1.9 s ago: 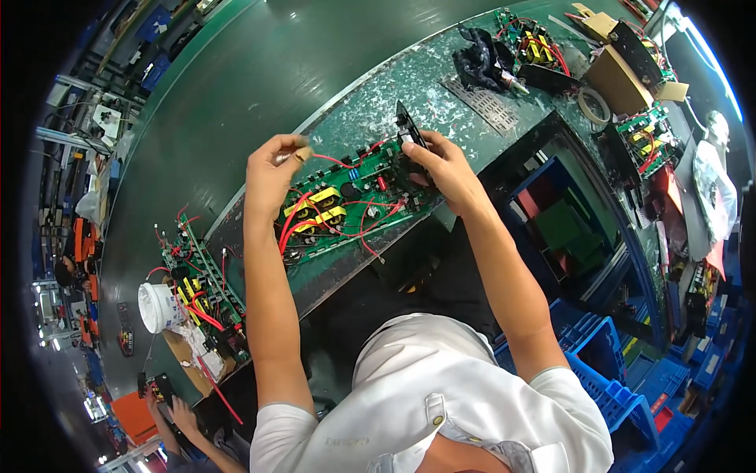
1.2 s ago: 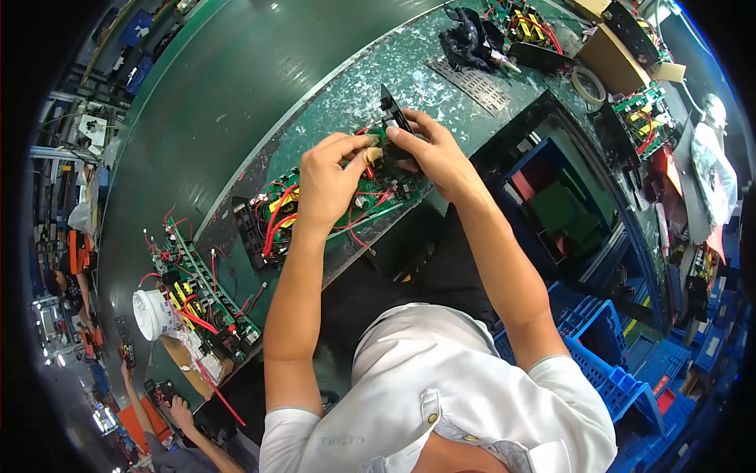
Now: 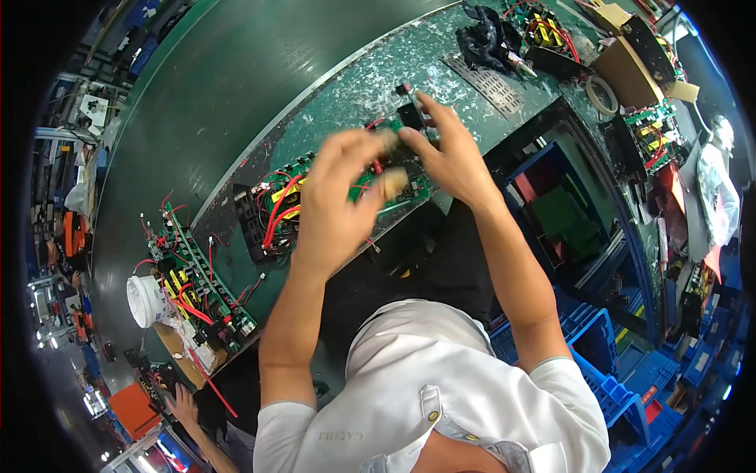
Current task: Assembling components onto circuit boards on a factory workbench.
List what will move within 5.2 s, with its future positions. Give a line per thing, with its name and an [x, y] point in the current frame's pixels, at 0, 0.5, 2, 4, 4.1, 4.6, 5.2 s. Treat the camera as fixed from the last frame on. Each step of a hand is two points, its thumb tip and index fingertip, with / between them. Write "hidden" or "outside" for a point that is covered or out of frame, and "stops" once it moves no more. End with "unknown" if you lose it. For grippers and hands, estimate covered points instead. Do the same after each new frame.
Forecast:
thin red and black lead with connector: [362, 189] [362, 189] [362, 189] [347, 190] [347, 190] [386, 221] [395, 170]
left hand: [394, 191]/[392, 163] [172, 240]/[185, 214] [279, 159]/[291, 128] [357, 258]/[354, 235] [360, 252]/[358, 228] [358, 229]/[361, 216] [367, 183]/[373, 166]
right hand: [401, 135]/[417, 96] [311, 281]/[284, 219] [329, 264]/[317, 231] [368, 193]/[359, 180] [367, 189]/[356, 175] [407, 205]/[397, 204] [414, 173]/[412, 166]

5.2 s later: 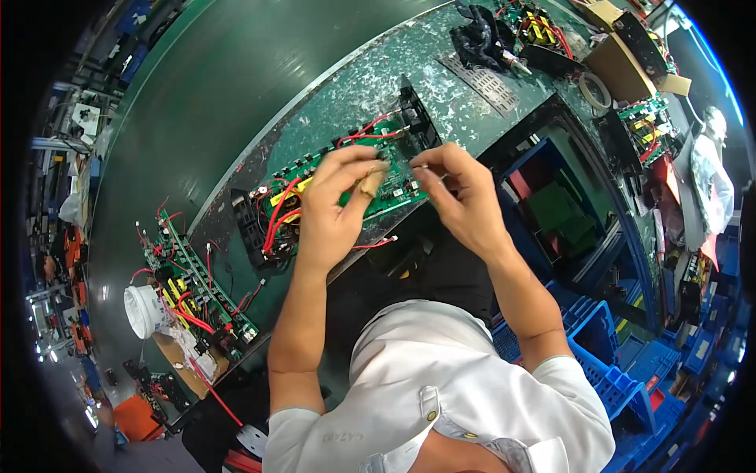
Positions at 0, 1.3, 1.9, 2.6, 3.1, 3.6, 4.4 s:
black slotted end panel: [418, 116] [418, 116] [418, 116] [411, 126] [409, 130] [403, 138] [401, 120]
thin red and black lead with connector: [402, 168] [413, 170] [395, 173] [372, 141] [376, 140] [378, 144] [386, 135]
left hand: [374, 181]/[379, 164] [401, 182]/[402, 170] [396, 183]/[397, 172] [372, 131]/[369, 121] [381, 131]/[380, 123] [378, 132]/[376, 124] [386, 140]/[384, 124]
right hand: [421, 171]/[418, 164] [421, 168]/[414, 171] [411, 177]/[407, 172] [405, 141]/[399, 106] [407, 145]/[400, 114] [402, 152]/[397, 113] [393, 130]/[398, 131]

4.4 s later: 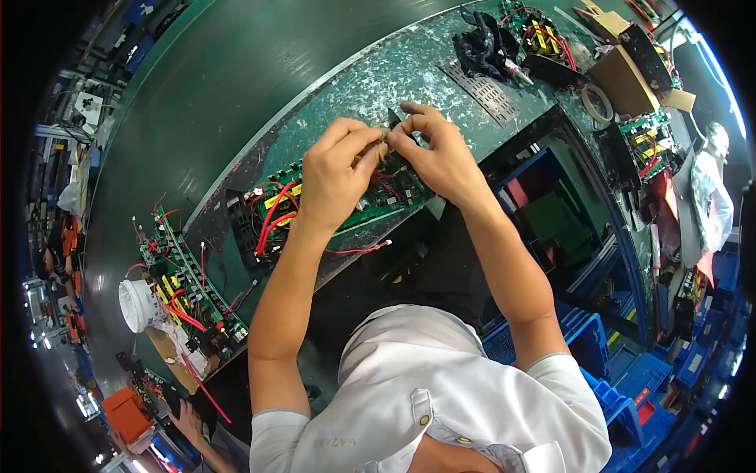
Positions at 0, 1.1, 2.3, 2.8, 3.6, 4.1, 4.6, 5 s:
black slotted end panel: [399, 128] [405, 148] [420, 142] [421, 148] stops
long red wire with white connector: [352, 251] [352, 251] [352, 251] [352, 251] [340, 193] [356, 190] [339, 199] [347, 193]
left hand: [383, 148]/[381, 132] [375, 140]/[377, 129] [382, 197]/[376, 158] [405, 329]/[406, 313] [402, 300]/[403, 285] [356, 248]/[351, 229] [357, 246]/[346, 233] [370, 238]/[358, 229]
right hand: [390, 138]/[396, 138] [404, 159]/[401, 117] [415, 154]/[414, 118] [412, 149]/[411, 116] [352, 223]/[358, 222] [366, 227]/[365, 222] [372, 241]/[371, 236] [399, 204]/[401, 201]

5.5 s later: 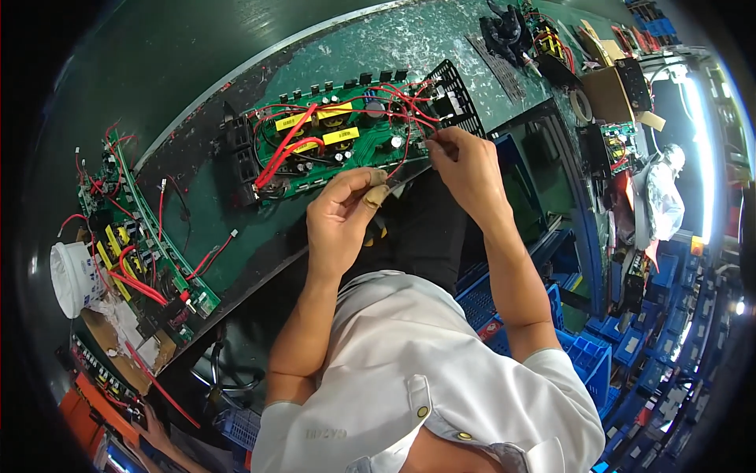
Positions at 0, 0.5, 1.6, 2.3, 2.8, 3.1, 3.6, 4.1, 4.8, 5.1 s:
long red wire with white connector: [409, 132] [410, 136] [386, 129] [384, 125] [380, 130] [377, 132] [366, 129] [370, 132] [362, 143] [387, 115]
left hand: [379, 193]/[378, 176] [378, 194]/[379, 178] [380, 198]/[381, 181] [379, 189]/[382, 172] [381, 199]/[382, 183] [376, 199]/[374, 182] [371, 193]/[367, 175] [362, 200]/[358, 181] [379, 202]/[364, 168] [378, 196]/[367, 167]
right hand: [431, 145]/[437, 139] [426, 142]/[435, 140] [405, 197]/[400, 185] [436, 150]/[437, 141] [424, 151]/[429, 142] [423, 153]/[429, 146] [421, 155]/[421, 146] [421, 144]/[423, 135] [405, 196]/[402, 184] [438, 148]/[439, 140]

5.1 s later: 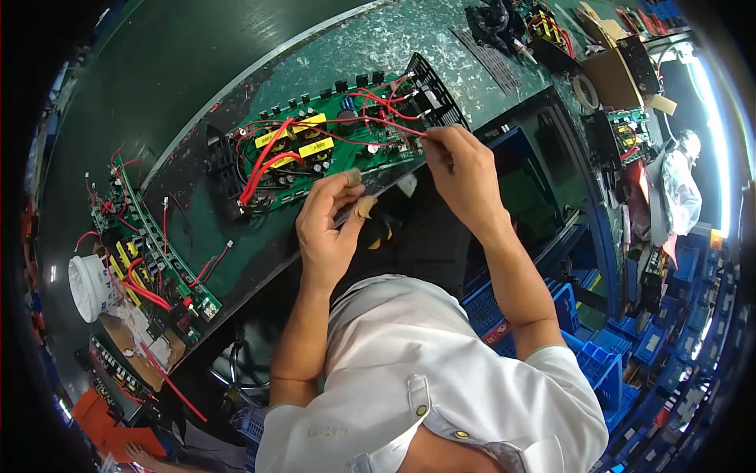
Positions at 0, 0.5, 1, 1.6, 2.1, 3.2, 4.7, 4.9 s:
long red wire with white connector: [369, 119] [359, 129] [360, 133] [353, 144] [355, 141] stops
glue dispenser wrapped in dark cloth: [495, 24] [495, 24] [495, 24] [495, 24] [495, 24] [491, 26] [458, 158] [457, 158]
left hand: [363, 203]/[349, 175] [365, 202]/[356, 181] [365, 202]/[355, 182] [365, 201]/[356, 180] [361, 202]/[354, 181] [376, 285]/[375, 262] [377, 154]/[386, 119] [376, 154]/[384, 119]
right hand: [423, 149]/[423, 141] [414, 150]/[413, 142] [415, 156]/[414, 146] [414, 155]/[418, 149] [409, 160]/[410, 149] [503, 31]/[508, 32] [456, 161]/[440, 139] [455, 163]/[440, 141]

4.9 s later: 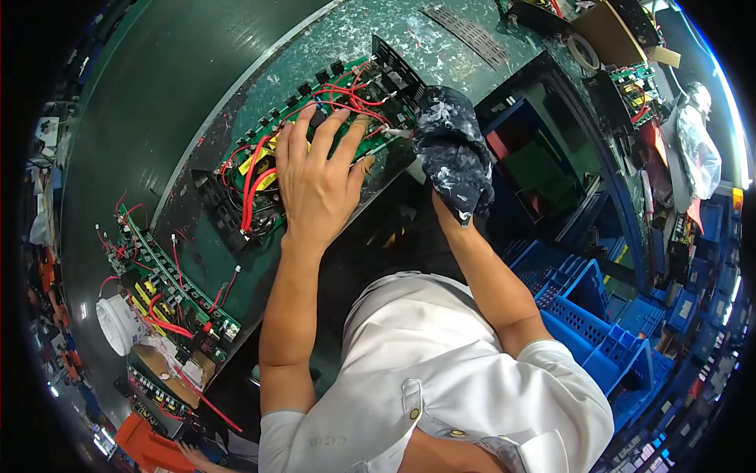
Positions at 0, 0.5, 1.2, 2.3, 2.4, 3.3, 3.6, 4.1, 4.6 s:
glue dispenser wrapped in dark cloth: [451, 148] [451, 148] [557, 51] outside stops
gray sheet of small pads: [467, 35] [467, 35] [467, 35] outside [275, 29] [289, 107] [293, 110] [277, 125] [281, 128]
right hand: [453, 151]/[435, 130] [448, 154]/[432, 132] [548, 72]/[542, 45] outside [316, 18]/[307, 13] [323, 87]/[301, 91] [330, 90]/[303, 93] [301, 117]/[275, 116] [302, 120]/[275, 120]

